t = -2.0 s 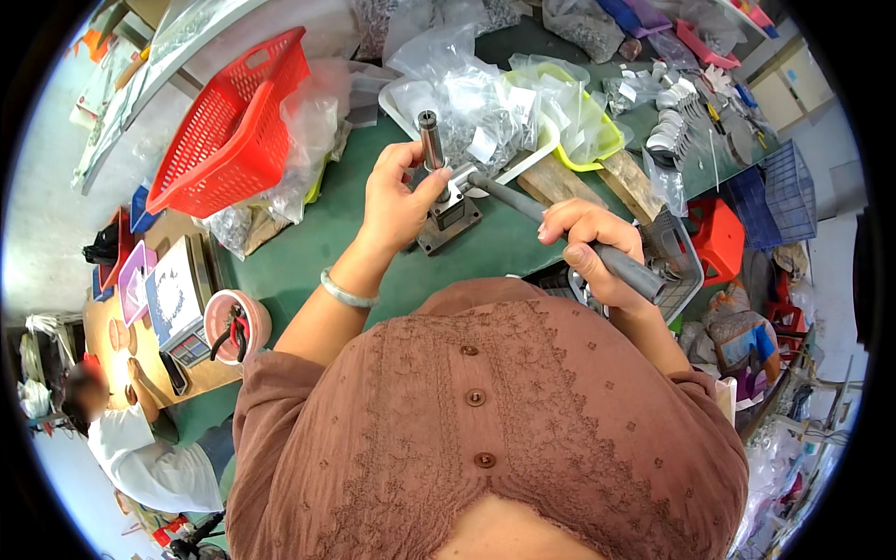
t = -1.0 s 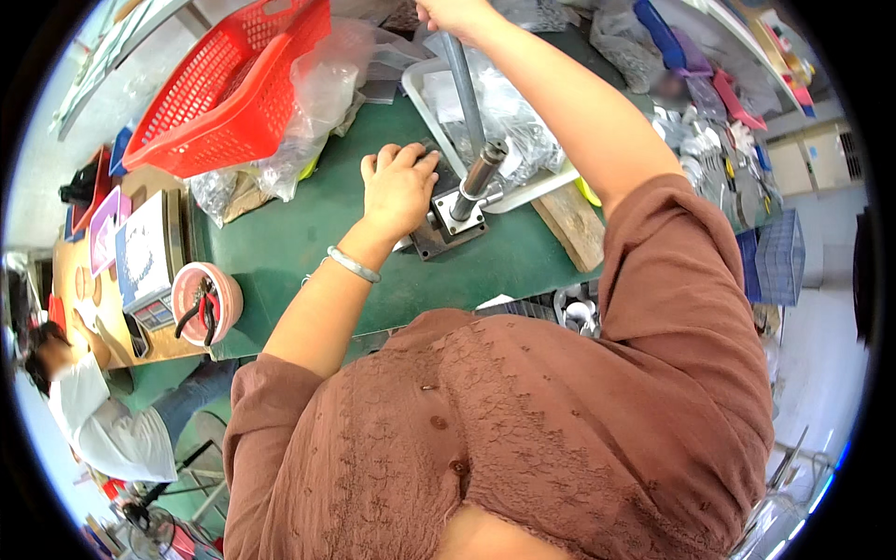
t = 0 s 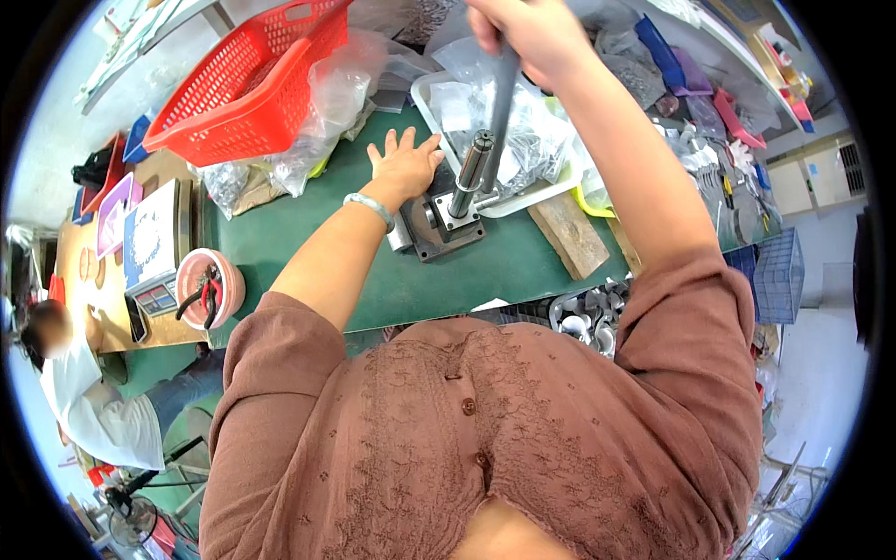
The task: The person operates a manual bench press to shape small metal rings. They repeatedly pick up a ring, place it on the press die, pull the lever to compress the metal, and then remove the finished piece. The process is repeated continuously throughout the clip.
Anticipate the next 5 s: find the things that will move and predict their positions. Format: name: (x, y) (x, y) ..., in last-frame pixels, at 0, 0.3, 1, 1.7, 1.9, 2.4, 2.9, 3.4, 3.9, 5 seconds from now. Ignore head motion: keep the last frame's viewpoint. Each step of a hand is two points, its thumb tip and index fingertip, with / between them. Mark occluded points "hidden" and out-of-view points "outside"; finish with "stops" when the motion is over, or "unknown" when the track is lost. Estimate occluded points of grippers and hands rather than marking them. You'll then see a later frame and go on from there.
long gray metal press lever: (503, 98) (564, 288) (469, 99) (463, 106) (489, 81) (562, 290) (470, 83) (455, 91) (576, 284) (579, 287)
silver metal ring: (465, 189) (465, 189) (465, 189) (465, 189) (465, 189) (465, 189) (465, 189) (465, 189) (465, 189) (458, 117)
left hand: (436, 156)/(433, 138) (445, 155)/(443, 136) (443, 157)/(443, 140) (443, 160)/(442, 142) (442, 157)/(441, 141) (446, 155)/(446, 138) (445, 159)/(445, 141) (438, 157)/(439, 140) (412, 136)/(412, 120) (458, 128)/(435, 97)
right hand: outside/(483, 27) (581, 363)/(585, 353) (411, 6)/(426, 18) (403, 25)/(412, 36) outside/(459, 7) (586, 352)/(582, 340) outside (407, 7)/(416, 5) (586, 342)/(595, 331) (580, 326)/(584, 325)

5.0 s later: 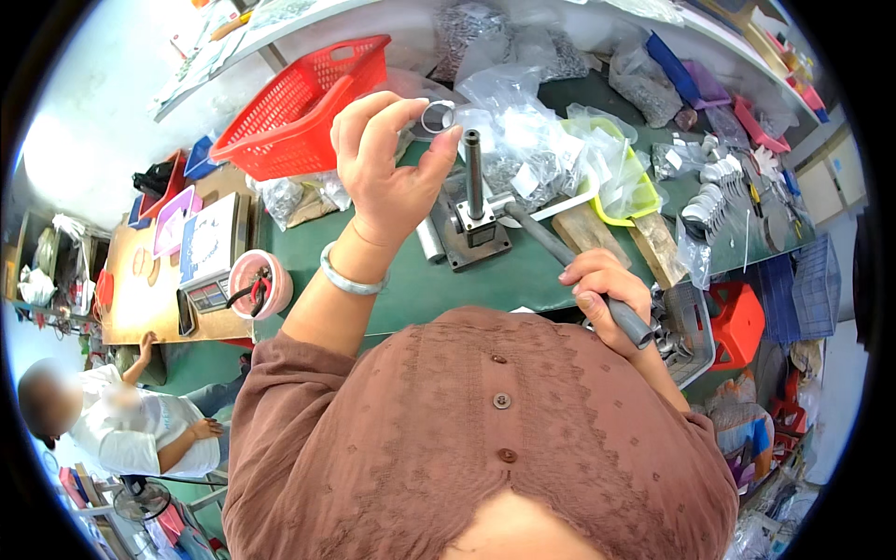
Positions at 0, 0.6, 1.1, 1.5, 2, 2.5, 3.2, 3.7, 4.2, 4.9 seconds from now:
long gray metal press lever: (571, 260) (561, 251) (576, 230) (591, 225) (587, 228) (572, 236) (579, 242) (571, 236) (560, 232) (559, 210)
silver metal ring: (438, 116) (309, 246) (337, 318) stops
silver metal ring: hidden hidden (359, 283) (359, 283) (358, 283) (351, 259) (474, 150) (477, 196) hidden hidden
left hand: (446, 128)/(420, 104) (325, 249)/(299, 247) (354, 328)/(336, 325) (391, 384)/(379, 380) (358, 291)/(356, 283) (354, 265)/(350, 261) (480, 172)/(468, 106) (480, 207)/(471, 168) (481, 285)/(467, 255) (444, 355)/(438, 346)
right hand: (576, 298)/(580, 297) (591, 269)/(590, 267) (640, 241)/(630, 241) (662, 233)/(645, 228) (649, 236)/(634, 229) (610, 238)/(601, 227) (566, 252)/(564, 246) (567, 245)/(567, 239) (587, 227)/(579, 218) (581, 178)/(569, 178)

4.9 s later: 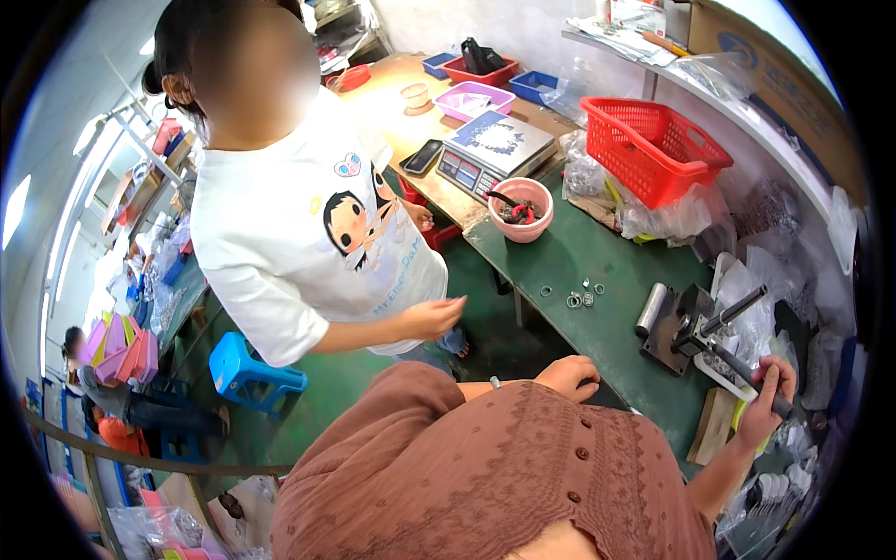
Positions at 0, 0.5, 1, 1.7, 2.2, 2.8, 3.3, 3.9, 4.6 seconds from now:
long gray metal press lever: (749, 375) (726, 409) (717, 423) (763, 376) (756, 371) (755, 378) (754, 375) (757, 373) (779, 326)
left hand: (594, 388)/(595, 379) (497, 412)/(498, 407) (530, 407)/(532, 396) (704, 308)/(709, 301) (644, 343)/(650, 322) (578, 281)/(582, 275) (552, 265)/(554, 263) (566, 288)/(576, 278) (676, 297)/(703, 300)
right hand: (773, 369)/(769, 363) (732, 417)/(732, 413) (708, 428)/(713, 430) (771, 377)/(777, 374) (785, 398)/(783, 381) (796, 419)/(789, 384) (798, 413)/(791, 382) (794, 405)/(786, 381) (815, 304)/(805, 299)

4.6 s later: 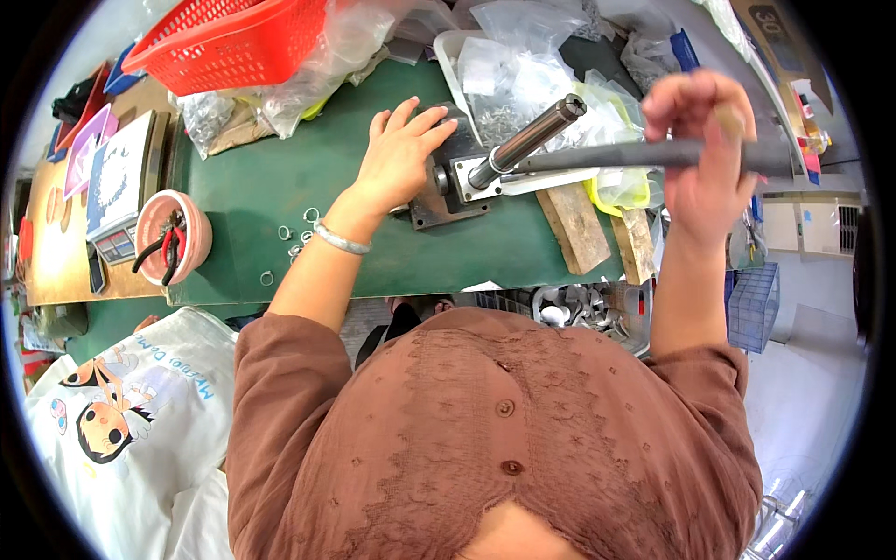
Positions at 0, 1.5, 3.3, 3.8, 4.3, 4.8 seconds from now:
long gray metal press lever: (644, 155) (629, 255) (596, 307) (670, 184) (496, 82) (539, 52)
left hand: (409, 149)/(450, 123) (396, 162)/(441, 122) (406, 161)/(448, 120) (405, 160)/(443, 123) (419, 164)/(452, 132) (415, 166)/(447, 129)
right hand: (724, 108)/(682, 87) (636, 301)/(669, 289) (604, 388)/(626, 367) (721, 146)/(717, 139) outside outside

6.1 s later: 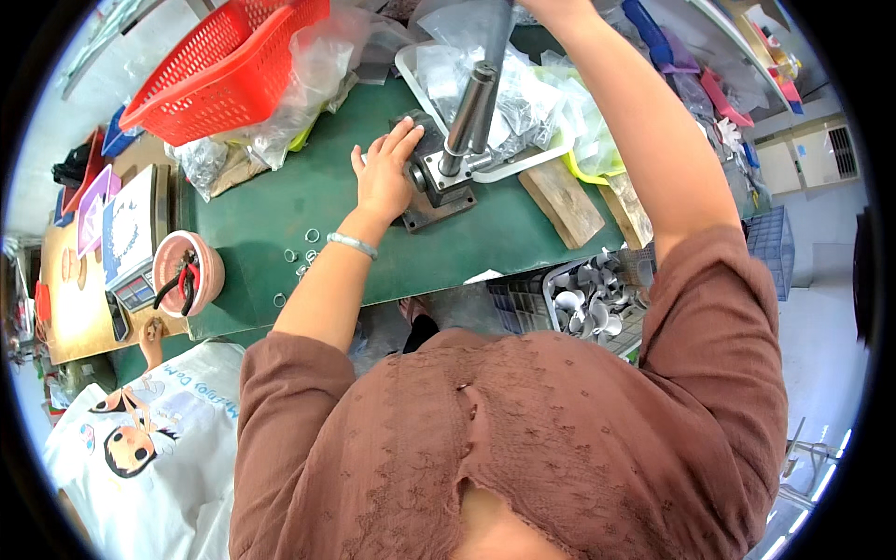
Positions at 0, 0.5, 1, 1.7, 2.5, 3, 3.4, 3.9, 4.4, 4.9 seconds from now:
long gray metal press lever: (494, 59) (461, 77) (462, 66) (457, 58) (461, 50) (585, 232) (551, 267) stops
silver metal ring: (454, 151) (454, 151) (454, 151) (454, 151) (454, 151) (454, 151) (454, 151) (450, 152) (449, 152) (471, 109)
left hand: (386, 173)/(413, 134) (394, 174)/(419, 136) (397, 174)/(420, 136) (392, 170)/(419, 135) (390, 171)/(422, 132) (383, 165)/(415, 127) (410, 165)/(397, 123) (444, 155)/(426, 128) (444, 154)/(429, 133) (464, 114)/(439, 86)
right hand: outside outside outside outside outside (601, 277)/(610, 273) (559, 339)/(568, 318) stops

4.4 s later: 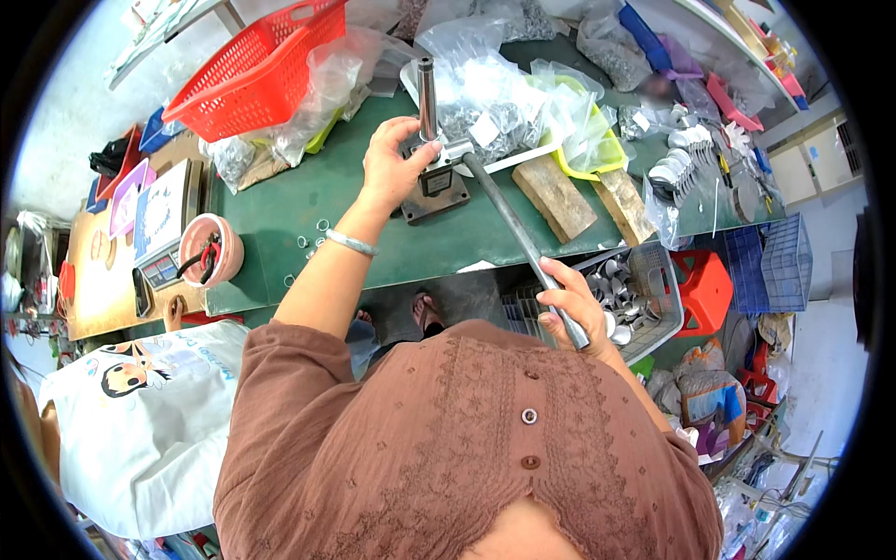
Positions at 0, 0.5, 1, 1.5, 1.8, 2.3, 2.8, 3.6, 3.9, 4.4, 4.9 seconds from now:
silver metal ring: (428, 139) (426, 93) (402, 37) (265, 214) (240, 288) hidden hidden hidden hidden hidden hidden
silver metal ring: (302, 241) (302, 241) (302, 241) (302, 241) (302, 241) (302, 241) (302, 241) (305, 247) (306, 251) (329, 154) (425, 52)
left hand: (434, 147)/(422, 130) (440, 106)/(418, 85) (424, 67)/(396, 33) (327, 213)/(317, 162) (281, 272)/(292, 237) (273, 260)/(269, 259) (282, 272)/(272, 275) (301, 245)/(302, 234) (302, 247)/(304, 244) (327, 150)/(330, 138) (416, 50)/(423, 43)
right hand: (535, 318)/(542, 299) (536, 316)/(543, 298) (539, 311)/(543, 295) (546, 308)/(548, 292) (553, 307)/(556, 290) (556, 306)/(556, 288) (559, 311)/(558, 291) (557, 309)/(556, 295) (558, 308)/(556, 294) (548, 306)/(549, 293) (540, 307)/(543, 296)

